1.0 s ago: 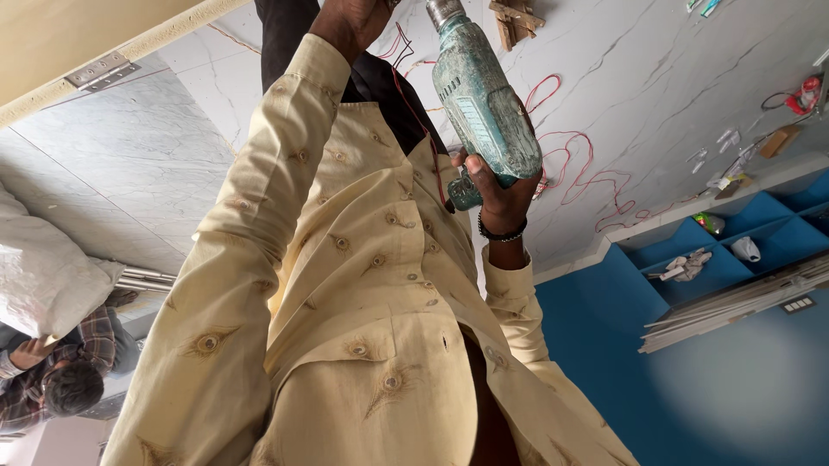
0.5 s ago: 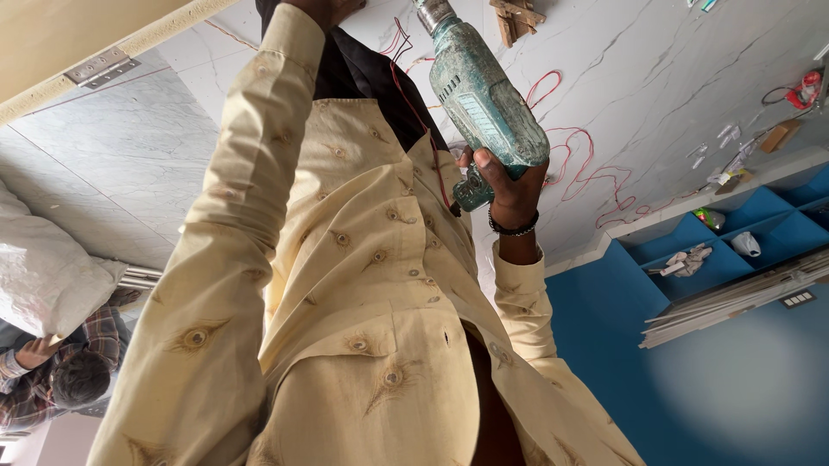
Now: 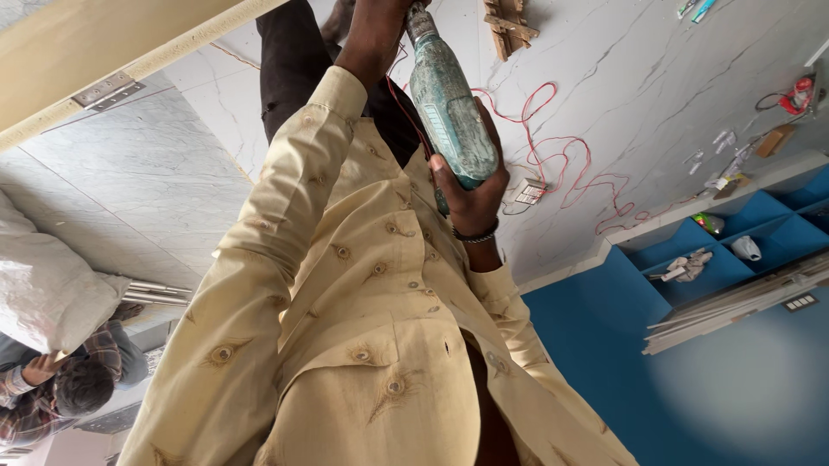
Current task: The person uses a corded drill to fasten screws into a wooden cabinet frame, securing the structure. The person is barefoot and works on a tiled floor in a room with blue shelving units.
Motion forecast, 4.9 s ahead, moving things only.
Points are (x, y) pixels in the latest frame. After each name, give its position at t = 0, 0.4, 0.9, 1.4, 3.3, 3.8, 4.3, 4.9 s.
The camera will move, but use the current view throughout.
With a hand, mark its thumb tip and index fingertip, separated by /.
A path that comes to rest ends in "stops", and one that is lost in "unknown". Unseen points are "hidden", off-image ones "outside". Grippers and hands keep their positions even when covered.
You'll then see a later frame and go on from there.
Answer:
teal corded drill: (449, 110) (435, 67) (440, 48) (444, 37) (429, 13) (432, 5) outside (566, 87)
left hand: outside/(414, 9) outside outside outside unknown
right hand: (434, 159)/(470, 115) (417, 108)/(459, 61) (418, 76)/(450, 43) (420, 62)/(440, 44) (414, 41)/(441, 2) (412, 26)/outside (413, 10)/outside (557, 130)/(557, 105)

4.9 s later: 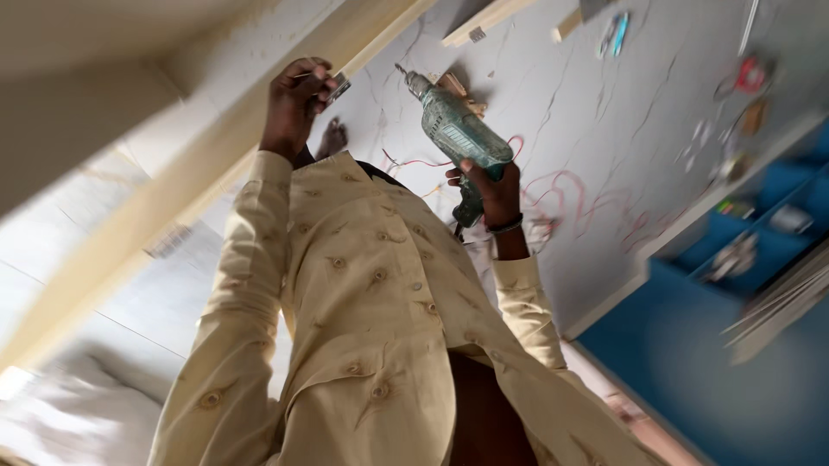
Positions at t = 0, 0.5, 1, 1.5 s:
teal corded drill: (462, 136) (520, 148) (562, 94) (603, 63)
handful of screws: (308, 76) (459, 39) outside outside
left hand: (321, 70)/(325, 71) (464, 26)/(472, 24) outside outside
right hand: (466, 163)/(465, 149) (519, 179)/(517, 160) (562, 121)/(558, 109) (605, 84)/(597, 82)

